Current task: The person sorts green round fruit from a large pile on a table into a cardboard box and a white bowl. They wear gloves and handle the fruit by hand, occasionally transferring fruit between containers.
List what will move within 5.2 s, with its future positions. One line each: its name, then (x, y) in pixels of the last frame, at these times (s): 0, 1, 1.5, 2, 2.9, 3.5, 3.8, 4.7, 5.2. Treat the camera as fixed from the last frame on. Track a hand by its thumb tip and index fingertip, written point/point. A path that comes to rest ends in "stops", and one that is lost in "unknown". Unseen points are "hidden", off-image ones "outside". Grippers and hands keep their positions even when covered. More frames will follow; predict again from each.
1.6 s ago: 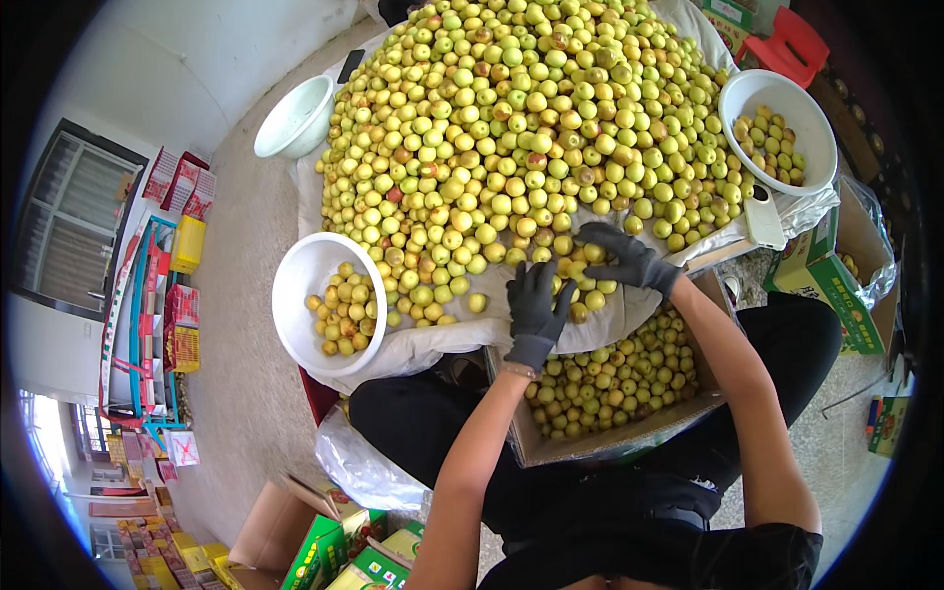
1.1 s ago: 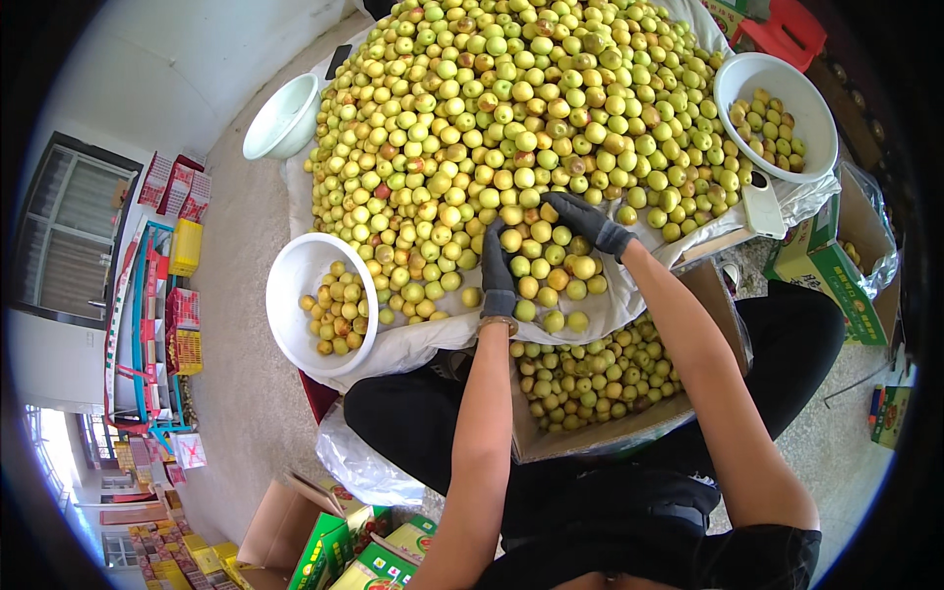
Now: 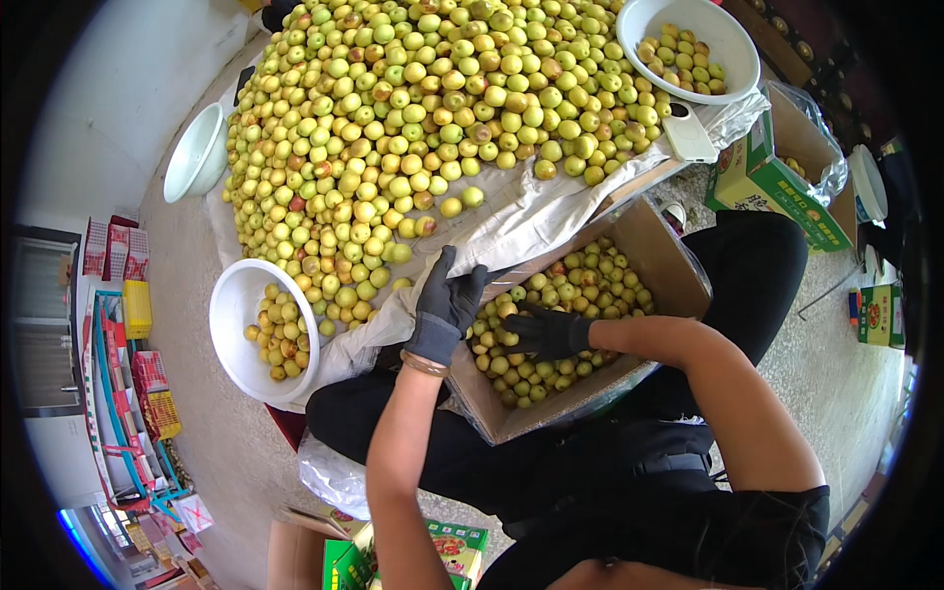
left hand: (445, 250)/(468, 252) (426, 265)/(441, 264) (426, 260)/(442, 261) (435, 264)/(448, 261) (439, 268)/(452, 264) (451, 265)/(477, 276) (442, 247)/(471, 254) (451, 256)/(475, 264) (484, 289)/(497, 291)
right hand: (538, 359)/(511, 348) (522, 334)/(507, 319) (483, 346)/(466, 323) (580, 326)/(584, 322) (550, 388)/(544, 385) (584, 302)/(574, 290) (569, 329)/(566, 325) (563, 384)/(554, 377) (516, 385)/(506, 382)

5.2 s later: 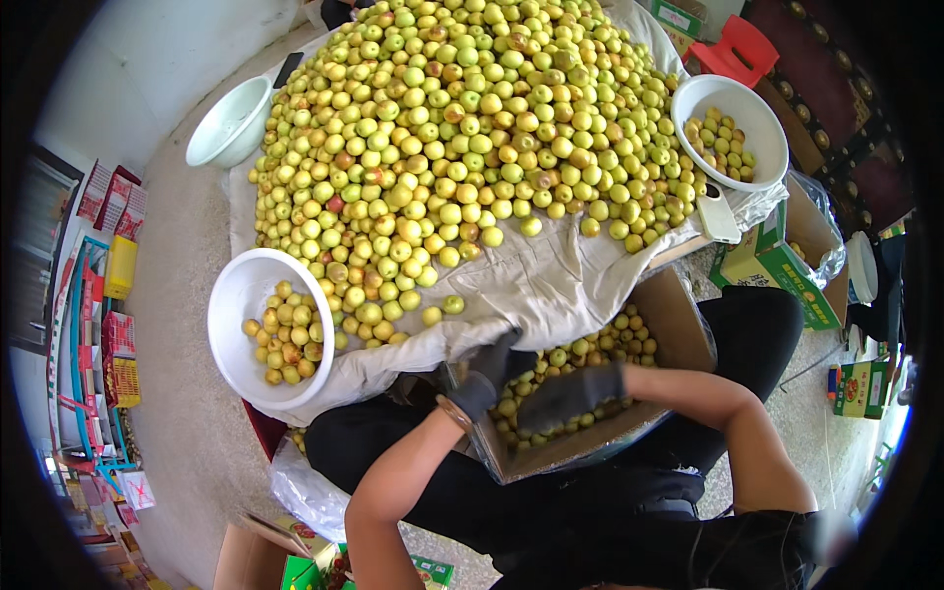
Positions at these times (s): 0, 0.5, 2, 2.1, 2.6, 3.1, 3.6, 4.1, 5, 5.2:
handful of yellow-green fruit: hidden hidden (515, 308) (515, 310) (500, 323) (496, 296) (496, 327) (484, 345) (427, 338) (353, 334)
left hand: (514, 330)/(524, 334) (534, 340)/(545, 349) (503, 285)/(515, 285) (506, 290)/(517, 294) (500, 295)/(502, 280) (457, 273)/(491, 262) (468, 302)/(503, 292) (451, 319)/(487, 315) (400, 320)/(418, 311) (319, 307)/(345, 307)
right hand: (537, 427)/(524, 423) (497, 189)/(518, 162) (503, 145)/(516, 142) (513, 154)/(513, 149) (506, 189)/(505, 178) (482, 167)/(479, 157) (519, 247)/(516, 223) (531, 266)/(528, 242) (489, 326)/(479, 305) (478, 281)/(455, 262)

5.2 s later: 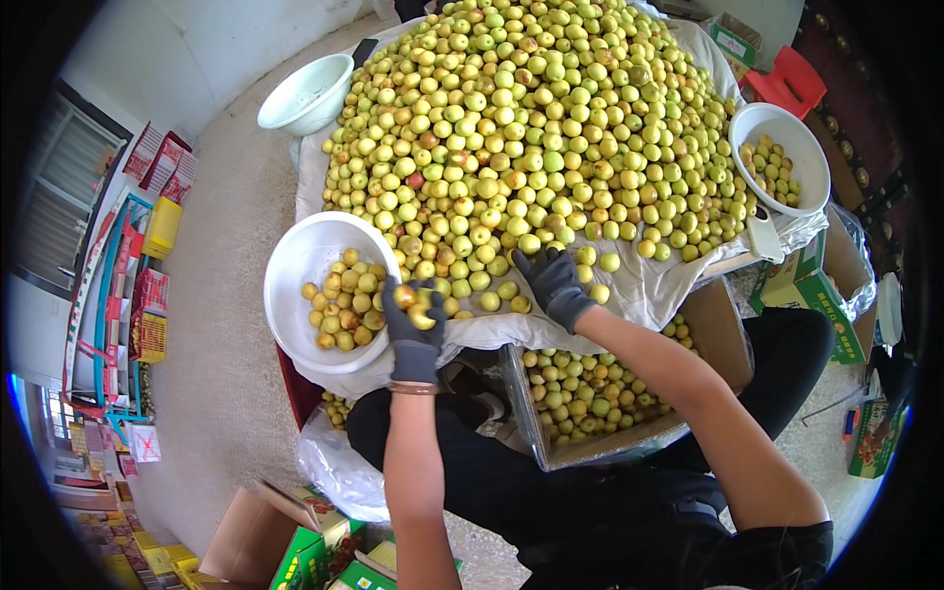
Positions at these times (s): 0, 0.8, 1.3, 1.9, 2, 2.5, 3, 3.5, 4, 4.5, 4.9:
handful of yellow-green fruit: (416, 307) (496, 307) (345, 299) hidden hidden hidden hidden hidden hidden hidden hidden
handful of yellow-green fruit: hidden hidden hidden (536, 295) (483, 310) (546, 307) (564, 306) (541, 322) (571, 332) (575, 338) (570, 348)
left hand: (385, 277)/(410, 280) (454, 299)/(488, 280) (365, 286)/(343, 285) (525, 264)/(541, 264) (470, 286)/(480, 287) (544, 279)/(555, 280) (560, 276)/(553, 256) (524, 286)/(544, 290) (558, 297)/(576, 305) (575, 309)/(578, 306) (566, 307)/(574, 314)
right hand: (540, 271)/(520, 250) (547, 297)/(542, 288) (612, 226)/(614, 202) (543, 259)/(533, 232) (508, 184)/(511, 141) (588, 94)/(595, 80) (541, 243)/(542, 224) (486, 171)/(486, 167) (472, 234)/(471, 224) (448, 251)/(451, 241) (455, 272)/(452, 250)

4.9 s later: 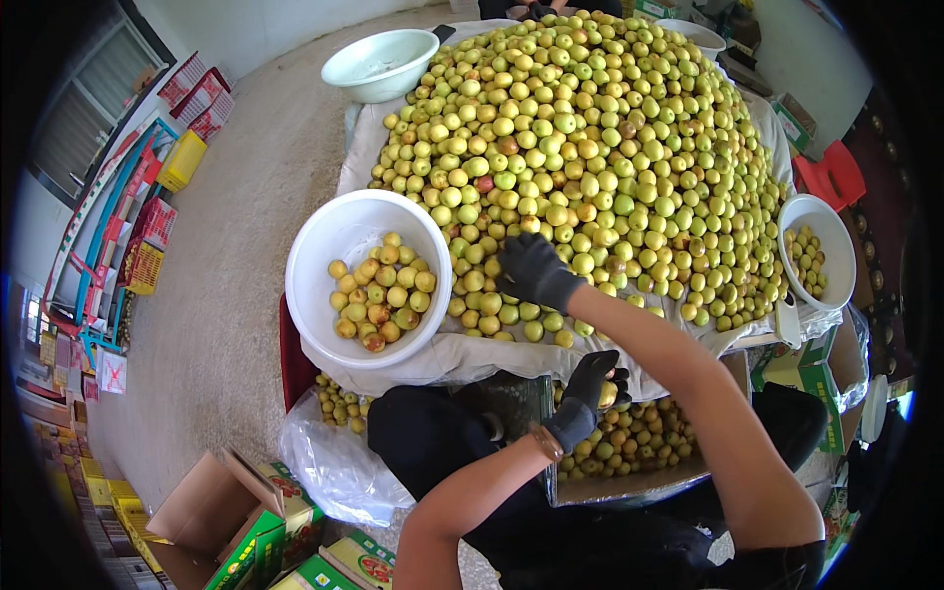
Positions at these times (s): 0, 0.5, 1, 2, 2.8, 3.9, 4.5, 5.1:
handful of yellow-green fruit: (606, 391) (617, 397) (557, 353) (571, 336) (537, 346) hidden hidden hidden
left hand: (614, 351)/(617, 359) (625, 371)/(627, 363) (525, 325)/(558, 323) (542, 311)/(582, 299) (514, 316)/(548, 314) (476, 282)/(478, 271) (596, 362)/(608, 367) (589, 378)/(595, 375)
right hand: (506, 286)/(508, 263) (493, 304)/(494, 299) (556, 258)/(541, 277) (624, 277)/(604, 266) (686, 319)/(622, 320) (366, 460)/(339, 442) (623, 254)/(631, 237) (529, 328)/(526, 306)

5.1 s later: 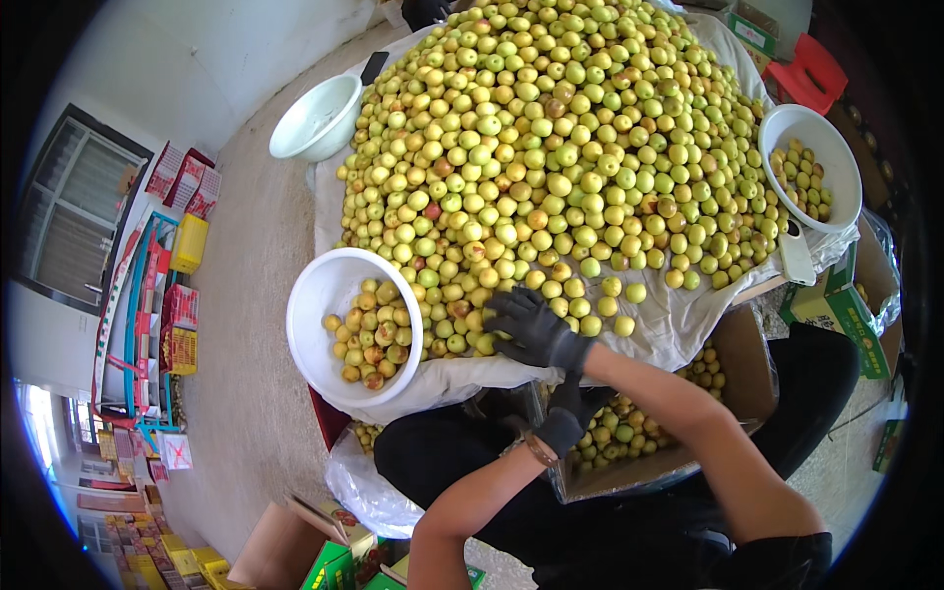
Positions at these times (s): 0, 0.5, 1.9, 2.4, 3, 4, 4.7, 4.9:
handful of yellow-green fruit: hidden hidden (574, 370) (566, 358) (526, 348) (525, 343) (505, 337) (516, 336)
left hand: (585, 370)/(593, 364) (602, 359)/(617, 374) (571, 339)/(578, 325) (531, 330)/(567, 324) (497, 325)/(531, 315) (495, 326)/(511, 301) (472, 325)/(497, 299) (480, 318)/(506, 293)
right hand: (503, 340)/(494, 321) (501, 256)/(496, 242) (506, 263)/(482, 250) (547, 312)/(542, 298) (501, 205)/(505, 199) (502, 235)/(504, 215) (514, 280)/(502, 270) (517, 168)/(498, 148)

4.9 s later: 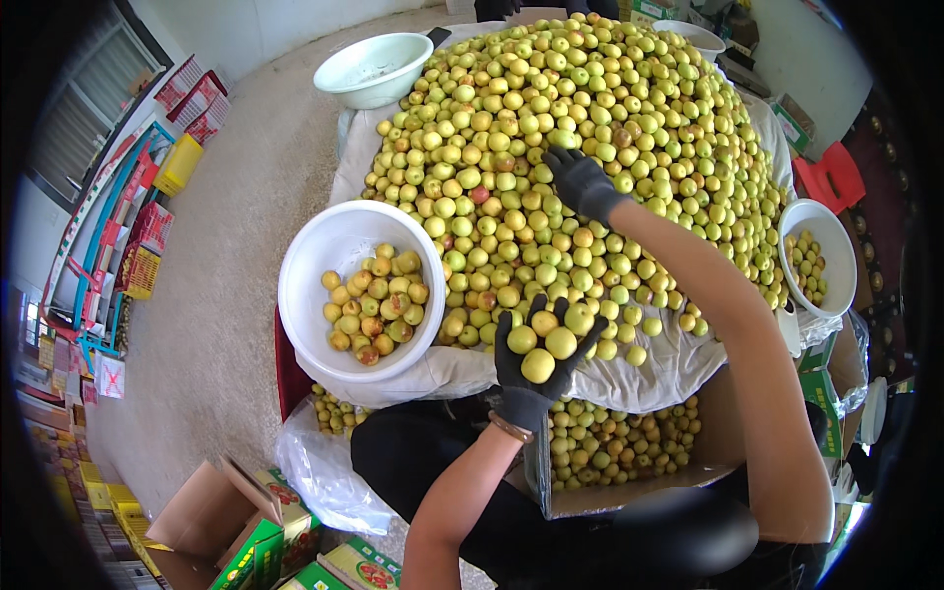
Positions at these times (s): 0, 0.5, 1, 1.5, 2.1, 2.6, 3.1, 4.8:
handful of yellow-green fruit: (547, 339) (558, 345) (433, 301) (389, 284) hidden hidden hidden hidden
handful of yellow-green fruit: hidden hidden hidden hidden (531, 322) (556, 340) (564, 344) (516, 309)
left hand: (511, 314)/(546, 294) (518, 320)/(555, 293) (387, 304)/(419, 276) (485, 312)/(500, 304) (517, 291)/(533, 296) (549, 312)/(558, 313) (563, 309)/(573, 297) (476, 288)/(507, 266)
right hand: (567, 177)/(555, 154) (570, 243)/(554, 240) (491, 246)/(489, 226) (581, 131)/(570, 110) (530, 136)/(519, 125) (535, 157)/(533, 148) (487, 131)/(492, 122) (478, 133)/(481, 129)

